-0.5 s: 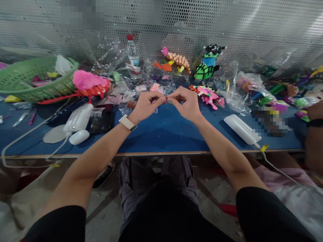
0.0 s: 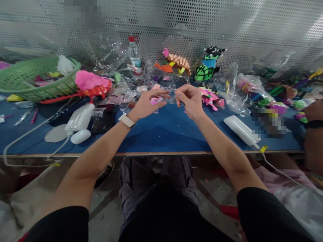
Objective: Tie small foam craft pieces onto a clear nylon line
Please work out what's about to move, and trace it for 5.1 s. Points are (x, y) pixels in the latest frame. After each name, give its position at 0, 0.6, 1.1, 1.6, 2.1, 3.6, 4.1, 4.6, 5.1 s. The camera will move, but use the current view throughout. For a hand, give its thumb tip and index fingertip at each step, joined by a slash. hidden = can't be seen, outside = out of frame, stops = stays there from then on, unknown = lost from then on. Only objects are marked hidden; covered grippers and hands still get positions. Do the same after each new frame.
thin clear nylon line: (172, 96) (176, 101) (176, 103) (169, 120) (171, 118) (171, 95) (160, 103) (164, 99) (167, 100)
left hand: (169, 102)/(169, 94) (169, 103)/(168, 98) (167, 107)/(168, 107) (171, 111)/(169, 113) (173, 114)/(167, 112) (169, 102)/(163, 105) (155, 86)/(151, 88) (157, 92)/(160, 88) (166, 98)/(168, 98)
right hand: (175, 90)/(176, 94) (190, 77)/(184, 81) (184, 82)/(183, 87) (168, 95)/(172, 99) (169, 91)/(173, 98) (174, 90)/(176, 96) (163, 105)/(165, 109) (164, 99)/(169, 103) (165, 100)/(170, 103)

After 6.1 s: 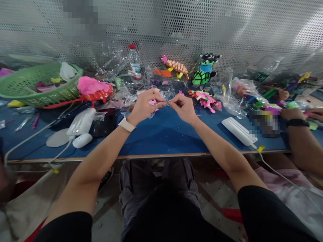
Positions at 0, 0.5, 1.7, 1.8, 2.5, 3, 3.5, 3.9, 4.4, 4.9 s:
thin clear nylon line: (167, 103) (166, 91) (166, 107) (165, 111) (167, 101) (165, 98) (165, 97) (165, 104) (163, 105) (163, 117)
left hand: (168, 103)/(163, 104) (151, 86)/(153, 88) (164, 107)/(166, 107) (164, 109)/(165, 109) (162, 103)/(164, 99) (161, 93)/(160, 90) (156, 91)/(155, 93) (160, 93)/(157, 103) (161, 91)/(157, 102) (161, 97)/(162, 93)
right hand: (166, 102)/(170, 105) (173, 95)/(175, 100) (166, 104)/(168, 108) (166, 104)/(167, 108) (167, 99)/(169, 104) (168, 99)/(170, 104) (169, 97)/(172, 102) (166, 100)/(167, 108) (164, 102)/(167, 112) (166, 99)/(168, 108)

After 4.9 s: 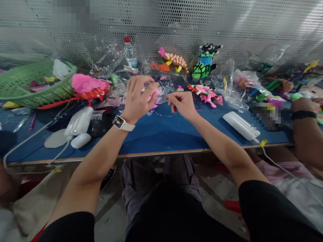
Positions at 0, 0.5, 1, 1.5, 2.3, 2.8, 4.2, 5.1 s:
thin clear nylon line: (161, 114) (163, 114) (166, 109) (166, 116) (166, 115) (166, 115) (169, 95) (170, 115)
left hand: (159, 93)/(160, 89) (163, 98)/(168, 91) (166, 97)/(165, 88) (167, 101)/(165, 85) (171, 106)/(167, 99) (164, 104)/(165, 98) (170, 103)/(168, 92) (166, 99)/(165, 101)
right hand: (165, 95)/(167, 105) (164, 95)/(166, 105) (167, 97)/(165, 104) (166, 97)/(163, 103) (165, 95)/(164, 105) (168, 92)/(168, 103) (170, 93)/(165, 95) (167, 98)/(165, 100)

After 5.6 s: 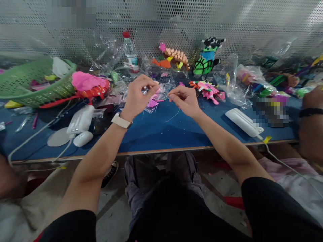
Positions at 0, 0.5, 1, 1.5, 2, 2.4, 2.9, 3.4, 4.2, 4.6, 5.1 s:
thin clear nylon line: (167, 97) (169, 98) (169, 111) (169, 118) (169, 94) (169, 93) (167, 98) (168, 91) (169, 112) (172, 116) (169, 115)
left hand: (162, 87)/(159, 89) (165, 94)/(169, 90) (167, 94)/(168, 85) (168, 94)/(169, 88) (171, 104)/(171, 88) (167, 99)/(170, 90) (162, 88)/(164, 92) (161, 83)/(166, 83) (168, 92)/(164, 97) (167, 94)/(162, 105) (166, 92)/(162, 90)
right hand: (168, 94)/(168, 97) (169, 91)/(168, 94) (168, 94)/(167, 95) (168, 93)/(167, 97) (166, 91)/(167, 95) (168, 90)/(168, 94) (171, 87)/(171, 92) (171, 86)/(172, 91) (167, 93)/(167, 97) (167, 96)/(166, 98) (169, 89)/(168, 94)

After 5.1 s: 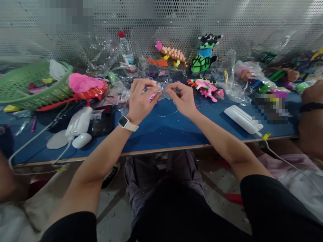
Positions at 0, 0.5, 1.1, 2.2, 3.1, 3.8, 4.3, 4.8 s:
thin clear nylon line: (167, 114) (165, 114) (164, 114) (165, 107) (164, 116) stops
left hand: (163, 91)/(159, 90) (162, 91)/(162, 94) (165, 92)/(161, 95) (161, 96)/(160, 101) (164, 90)/(157, 100) (161, 92)/(161, 87) (166, 93)/(164, 101) (170, 101)/(165, 94)

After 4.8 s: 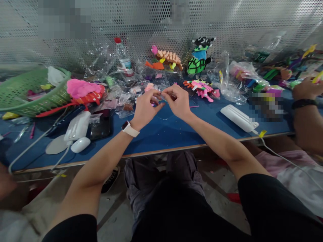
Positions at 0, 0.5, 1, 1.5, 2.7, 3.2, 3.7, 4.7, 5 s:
thin clear nylon line: (163, 118) (161, 118) (160, 123) (163, 97) (158, 93) (160, 111) (160, 106) (162, 99) (162, 97)
left hand: (167, 103)/(162, 96) (161, 94)/(154, 101) (158, 92)/(154, 102) (158, 93)/(155, 100) (156, 94)/(155, 86) (156, 93)/(158, 96) (162, 96)/(161, 101) (157, 98)/(158, 96) (158, 98)/(161, 100)
right hand: (161, 92)/(161, 96) (161, 92)/(162, 96) (159, 93)/(160, 96) (169, 84)/(168, 88) (159, 86)/(162, 94) (161, 91)/(162, 96) (163, 91)/(165, 96) stops

